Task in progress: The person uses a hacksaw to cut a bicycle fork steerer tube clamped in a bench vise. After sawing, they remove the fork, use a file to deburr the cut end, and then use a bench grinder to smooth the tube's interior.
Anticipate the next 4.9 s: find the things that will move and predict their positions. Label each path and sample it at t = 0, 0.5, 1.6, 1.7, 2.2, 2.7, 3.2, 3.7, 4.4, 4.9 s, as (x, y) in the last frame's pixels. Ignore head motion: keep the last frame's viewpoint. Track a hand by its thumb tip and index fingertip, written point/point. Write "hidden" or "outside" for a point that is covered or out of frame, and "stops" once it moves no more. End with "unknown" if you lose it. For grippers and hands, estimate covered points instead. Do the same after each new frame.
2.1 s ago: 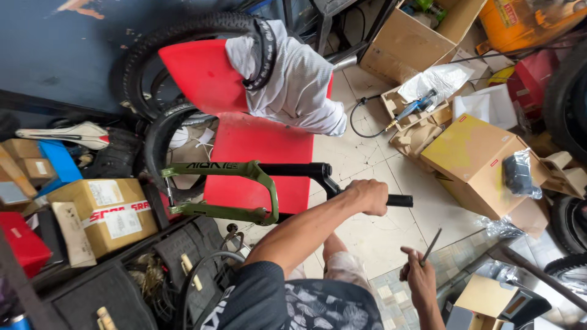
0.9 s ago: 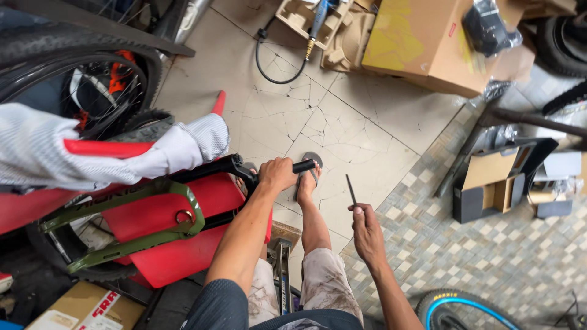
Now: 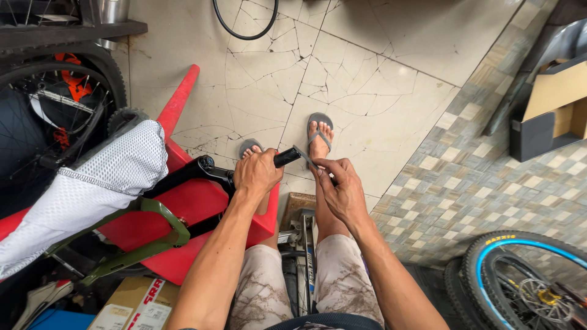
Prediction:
green and black suspension fork: (179, 204) (165, 202) (170, 201) (169, 201) (166, 198) (165, 201) (165, 199) (165, 196) (167, 196) (166, 201)
thin metal file: (308, 159) (294, 146) (308, 154) (304, 151) (297, 157) (295, 151) (289, 142) (291, 155) (291, 149) (291, 144)
left hand: (278, 161)/(271, 157) (276, 162)/(263, 158) (273, 156)/(265, 155) (274, 157)/(265, 155) (272, 153)/(265, 159) (271, 155)/(263, 159) (274, 154)/(264, 159) (270, 153)/(263, 156) (269, 149)/(263, 155) (273, 155)/(263, 155)
right hand: (320, 170)/(316, 159) (307, 161)/(302, 151) (326, 157)/(321, 149) (317, 155)/(314, 148) (305, 160)/(310, 170) (303, 155)/(307, 157) (302, 143)/(299, 136) (298, 158)/(295, 166) (301, 143)/(305, 141) (302, 140)/(302, 139)

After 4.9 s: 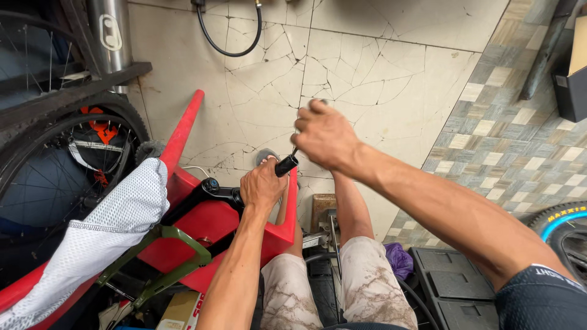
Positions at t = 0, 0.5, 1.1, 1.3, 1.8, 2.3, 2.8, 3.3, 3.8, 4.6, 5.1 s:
thin metal file: (295, 150) (302, 154) (310, 149) (324, 169) (298, 163) (301, 155) (301, 166) (298, 151) (300, 163) (297, 159) (297, 152)
right hand: (305, 145)/(306, 143) (313, 159)/(308, 149) (320, 157)/(318, 154) (327, 178)/(321, 162) (301, 175)/(301, 163) (304, 171)/(304, 161) (306, 180)/(306, 169) (305, 172)/(305, 161) (305, 178)/(306, 166) (301, 176)/(304, 163) (297, 172)/(300, 160)

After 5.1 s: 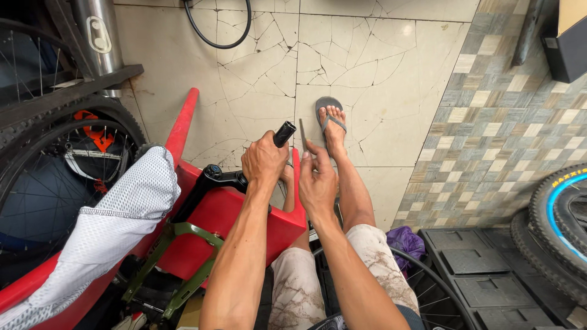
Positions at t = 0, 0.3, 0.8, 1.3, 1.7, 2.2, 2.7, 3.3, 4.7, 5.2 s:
thin metal file: (303, 136) (298, 130) (300, 132) (276, 139) (297, 128) (295, 127) (293, 132) (291, 131) (286, 119) (289, 126)
left hand: (284, 141)/(276, 146) (285, 140)/(276, 145) (285, 140)/(277, 145) (286, 143)/(275, 144) (289, 141)/(279, 140) (291, 126)/(281, 140) (286, 123)/(281, 141) (286, 122)/(280, 138) (282, 120)/(274, 138) (280, 119)/(276, 137)
right hand: (304, 155)/(306, 144) (302, 149)/(302, 138) (303, 147)/(303, 137) (289, 155)/(290, 143) (301, 148)/(302, 135) (297, 148)/(300, 135) (294, 150)/(296, 137) (293, 144)/(294, 132) (297, 135)/(295, 128) (299, 141)/(296, 133)

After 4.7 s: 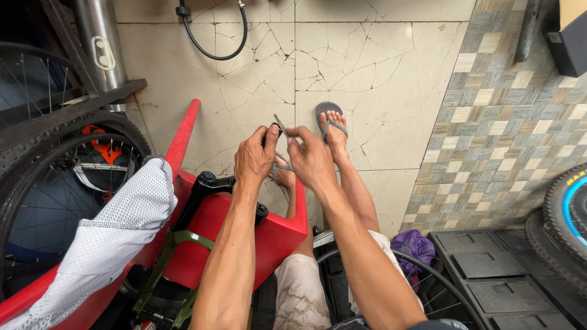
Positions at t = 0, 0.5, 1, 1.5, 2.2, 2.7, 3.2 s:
left hand: (277, 128)/(272, 146) (276, 127)/(273, 145) (274, 126)/(273, 144) (270, 128)/(274, 140) (286, 133)/(277, 144) (289, 136)/(281, 146) (292, 137)/(280, 146)
right hand: (293, 143)/(291, 136) (296, 148)/(293, 141) (300, 149)/(297, 140) (299, 142)/(295, 133) (292, 129)/(291, 125) (287, 125)/(291, 121) (296, 125)/(298, 121)

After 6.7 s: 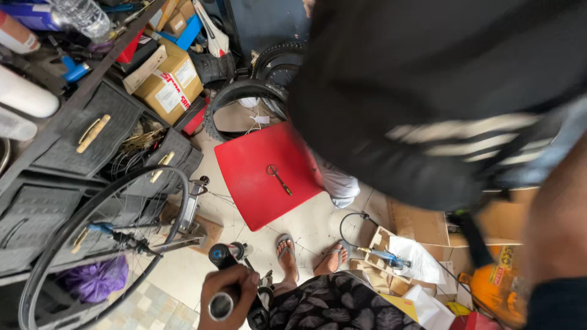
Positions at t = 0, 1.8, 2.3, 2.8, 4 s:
green and black suspension fork: (243, 280) (325, 233) hidden hidden (407, 203)
black grinder power cord with plug: hidden hidden (360, 163) (414, 181) (406, 234)
large open cardboard box: (449, 220) (486, 239) (489, 219) stops
left hand: (255, 277)/(243, 295) (325, 246)/(323, 237) unknown
right hand: (505, 12)/outside (396, 276)/(395, 264) (363, 168)/(363, 167) (440, 203)/(440, 203) (408, 207)/(400, 202)

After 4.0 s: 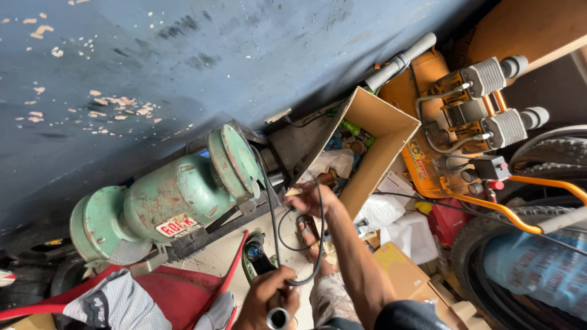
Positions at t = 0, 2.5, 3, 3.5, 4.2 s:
green and black suspension fork: (261, 266) hidden hidden hidden (252, 301)
black grinder power cord with plug: (316, 229) (268, 203) (265, 201) (285, 195) hidden
right hand: (307, 182)/(298, 184) (276, 137)/(280, 133) (273, 134)/(277, 130) (296, 145)/(296, 144) (278, 310)/(289, 301)

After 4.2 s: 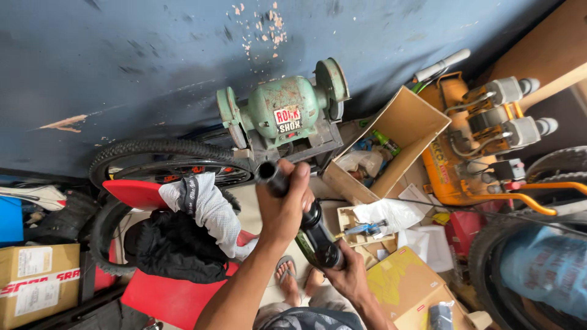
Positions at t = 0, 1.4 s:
green and black suspension fork: (314, 229) (358, 253)
left hand: (304, 169)/(294, 183) (289, 139)/(288, 153)
right hand: (320, 264)/(331, 259) (375, 291)/(380, 283)

